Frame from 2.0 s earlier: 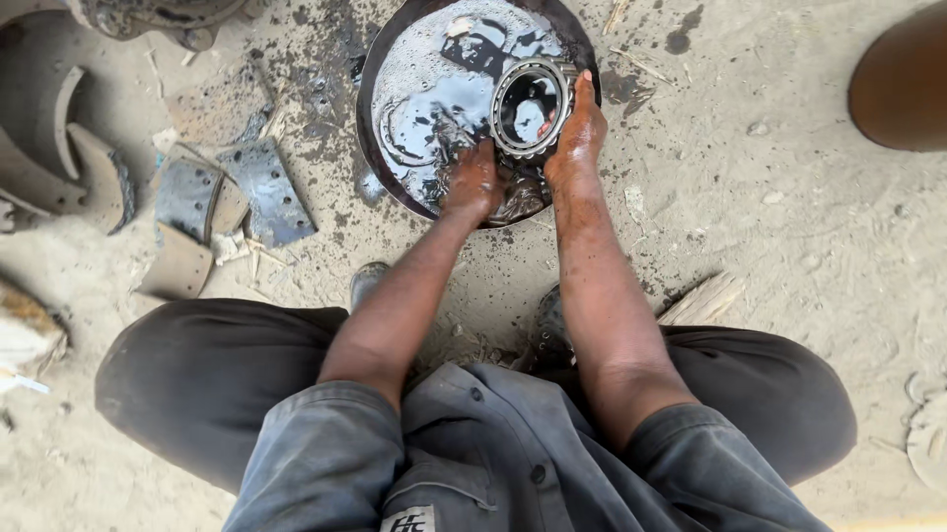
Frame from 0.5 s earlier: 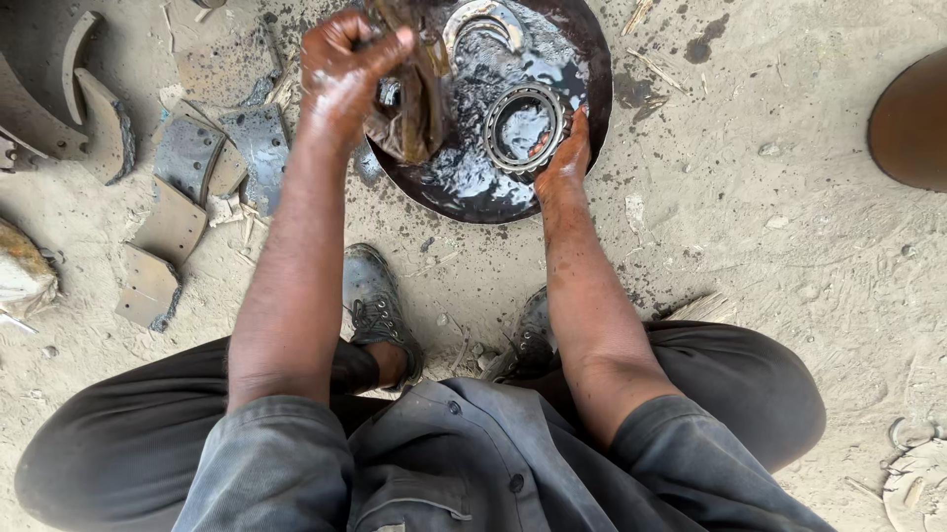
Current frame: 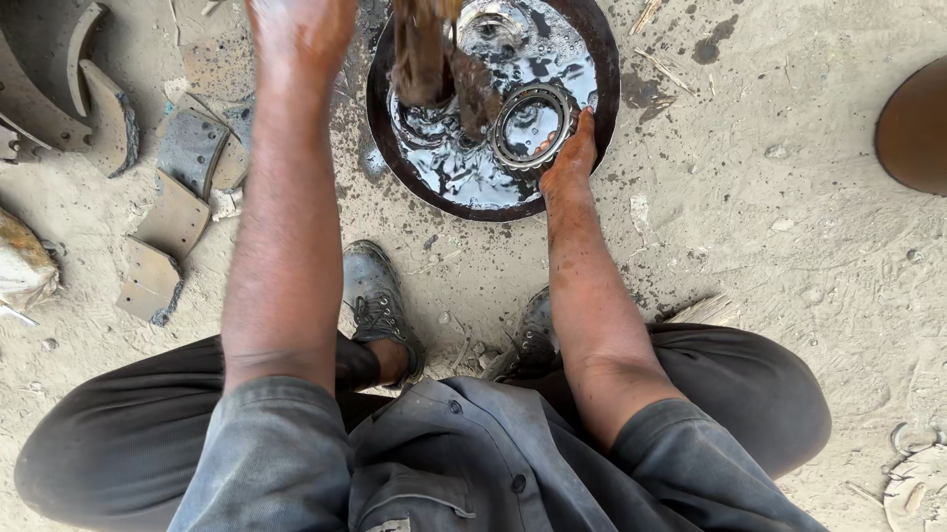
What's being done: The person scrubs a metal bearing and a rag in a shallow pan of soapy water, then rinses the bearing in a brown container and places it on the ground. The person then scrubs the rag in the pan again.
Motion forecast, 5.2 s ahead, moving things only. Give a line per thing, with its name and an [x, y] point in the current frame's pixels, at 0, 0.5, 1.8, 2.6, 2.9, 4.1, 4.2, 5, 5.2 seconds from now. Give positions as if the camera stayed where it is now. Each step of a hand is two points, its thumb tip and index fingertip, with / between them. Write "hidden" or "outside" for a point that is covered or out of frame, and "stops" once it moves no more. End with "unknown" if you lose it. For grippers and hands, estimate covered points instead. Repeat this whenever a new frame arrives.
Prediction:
wet brown rag: [434, 73] [448, 66] [421, 112] [420, 109] [419, 105] [432, 110] [435, 107] [454, 107] [440, 116]

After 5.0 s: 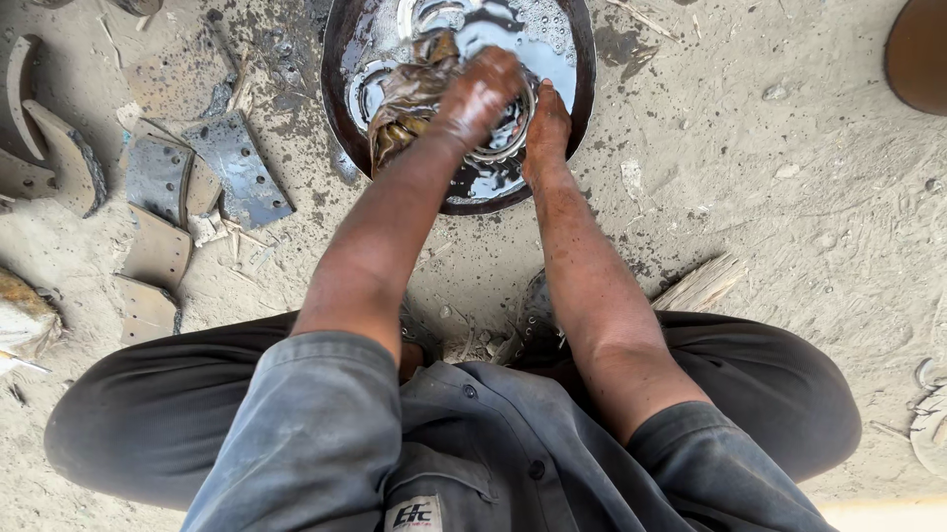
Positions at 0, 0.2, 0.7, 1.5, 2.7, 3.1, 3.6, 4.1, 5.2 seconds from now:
metal roller bearing: [497, 114] [499, 116] [494, 116] [485, 126] [492, 126] [481, 116] [499, 132] [495, 128] [495, 138]
wet brown rag: [411, 100] [399, 111] [395, 111] [393, 125] [394, 133] [389, 127] [418, 117] [400, 123] [414, 104]
left hand: [506, 91]/[515, 66] [459, 87]/[481, 70] [445, 91]/[463, 85] [453, 107]/[462, 94] [459, 107]/[456, 86] [432, 91]/[455, 61] [493, 111]/[518, 97] [461, 101]/[475, 89] [510, 106]/[522, 105]
right hand: [549, 89]/[532, 92] [550, 86]/[529, 94] [549, 84]/[527, 91] [505, 108]/[500, 101] [539, 88]/[518, 99] [524, 91]/[498, 98] [545, 101]/[521, 102] [546, 97]/[525, 102] [545, 93]/[529, 96]

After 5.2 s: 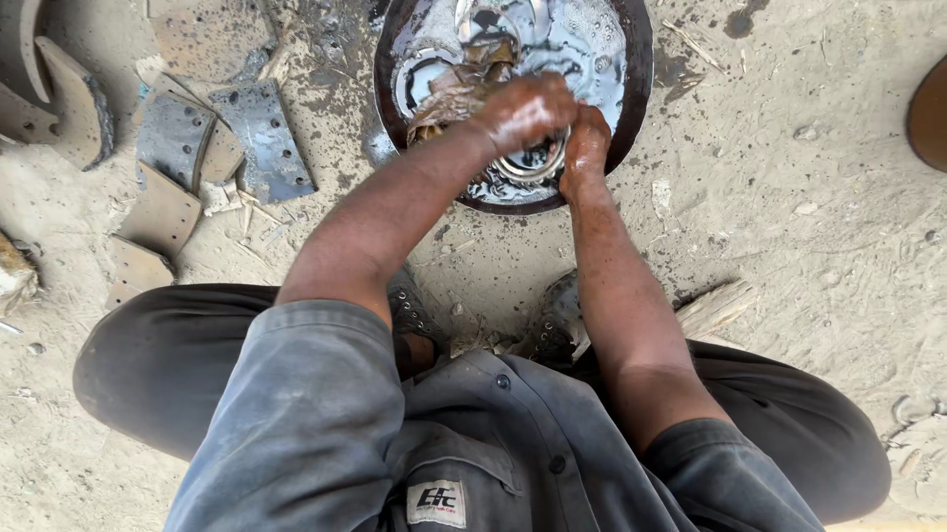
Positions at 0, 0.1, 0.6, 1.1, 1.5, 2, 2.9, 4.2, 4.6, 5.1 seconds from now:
wet brown rag: [457, 96] [450, 93] [449, 104] [440, 129] [453, 101] [456, 103] [440, 106] [441, 106] [449, 91] [445, 94]
left hand: [551, 113]/[562, 114] [531, 100]/[543, 104] [549, 68]/[556, 67] [510, 130]/[485, 101] [552, 92]/[560, 76] [546, 125]/[566, 119] [500, 93]/[524, 75] [507, 110]/[545, 103] [560, 73]/[583, 59] [535, 53]/[557, 34]

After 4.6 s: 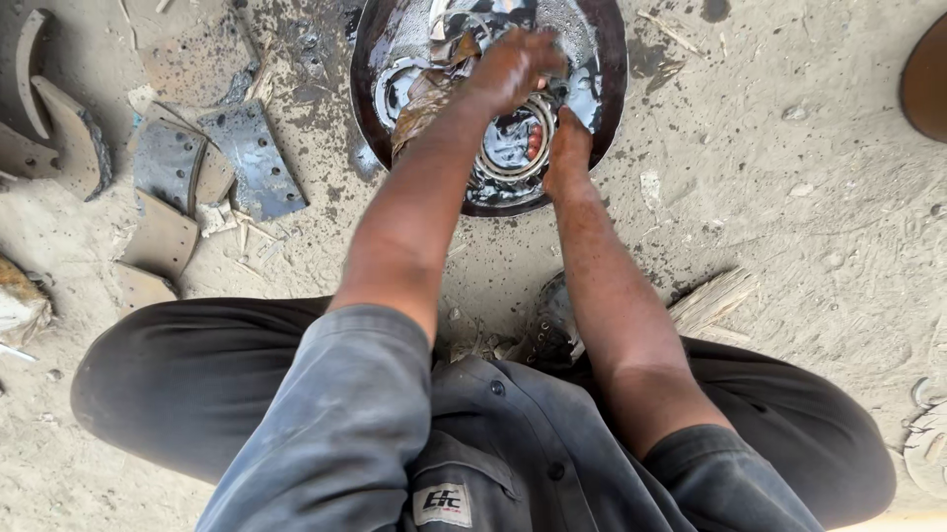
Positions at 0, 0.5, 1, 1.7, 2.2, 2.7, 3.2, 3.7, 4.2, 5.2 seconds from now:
metal roller bearing: [513, 139] [514, 140] [516, 136] [507, 139] [511, 133] [507, 134] [509, 131] [510, 130] [518, 130] [523, 122]
wet brown rag: [426, 100] [424, 103] [436, 109] [420, 114] [426, 115] [417, 116] [421, 118] [418, 122] [445, 133] [435, 123]
left hand: [535, 71]/[557, 55] [509, 54]/[528, 33] [509, 117]/[540, 108] [473, 111]/[487, 92] [509, 95]/[516, 83] [471, 111]/[486, 93] [500, 101]/[505, 103] [482, 91]/[495, 84] [518, 164]/[537, 161] [531, 85]/[527, 83]
right hand: [565, 108]/[543, 113] [564, 106]/[558, 105] [569, 116]/[563, 122] [556, 112]/[545, 109] [556, 108]/[546, 104] [552, 109]/[547, 105] [560, 108]/[553, 103] stops

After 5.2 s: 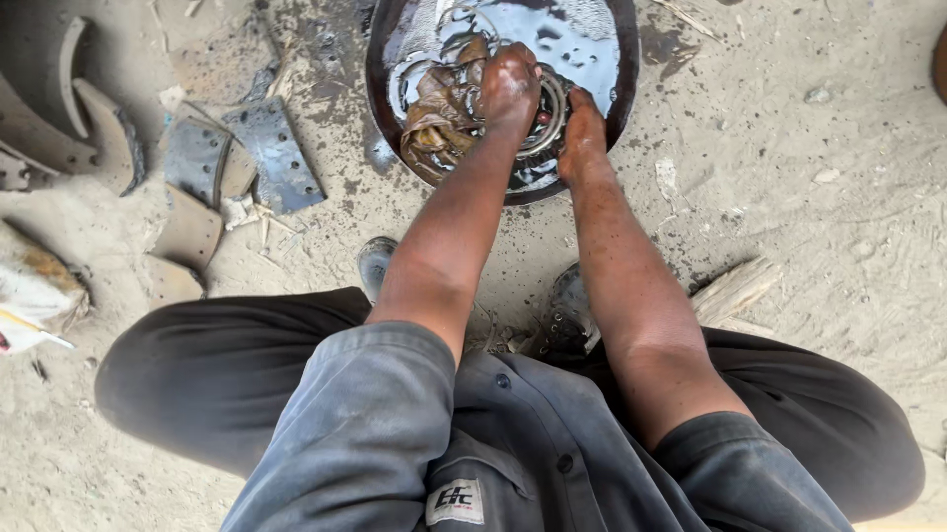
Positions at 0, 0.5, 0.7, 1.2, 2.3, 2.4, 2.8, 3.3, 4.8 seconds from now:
metal roller bearing: [530, 114] [518, 123] [515, 121] [545, 100] [540, 115] [526, 110] [528, 127] [523, 109] [392, 90]
wet brown rag: [442, 117] [427, 144] [436, 132] [419, 114] [477, 119] [465, 115] [455, 144] [441, 177] [441, 177]
left hand: [536, 77]/[532, 75] [460, 125]/[457, 115] [442, 103]/[440, 95] [456, 140]/[474, 128] [558, 104]/[544, 82] [543, 48]/[529, 50] [495, 122]/[499, 87] [456, 69]/[433, 34] [342, 15]/[393, 43]
right hand: [575, 96]/[565, 95] [568, 90]/[563, 99] [567, 92]/[539, 101] [593, 75]/[563, 80] [587, 91]/[563, 103] [586, 88]/[562, 96] [585, 91]/[558, 103] [580, 72]/[556, 86] [543, 15]/[546, 5]

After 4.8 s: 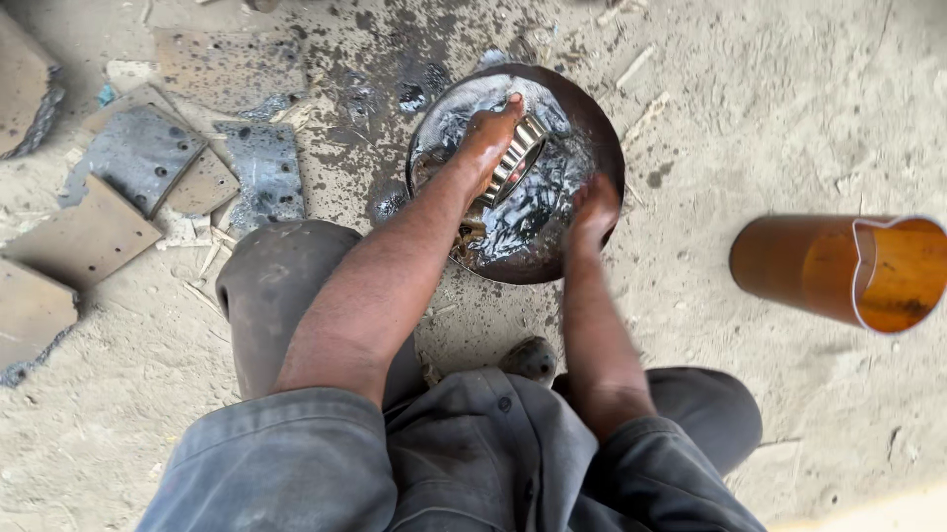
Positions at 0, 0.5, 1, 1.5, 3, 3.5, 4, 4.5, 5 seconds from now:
metal roller bearing: [511, 158] [509, 172] [593, 187] [579, 189] [552, 150] outside outside outside [506, 40]
left hand: [519, 97]/[530, 132] [508, 108]/[500, 130] [616, 130]/[603, 184] [619, 120]/[606, 169] [558, 143]/[549, 148] [440, 6]/outside outside outside [479, 9]/outside
right hand: [599, 172]/[595, 167] [561, 187]/[553, 161] [610, 171]/[605, 164] [603, 177]/[609, 162] [581, 171]/[569, 168] [479, 8]/outside outside outside [523, 27]/outside

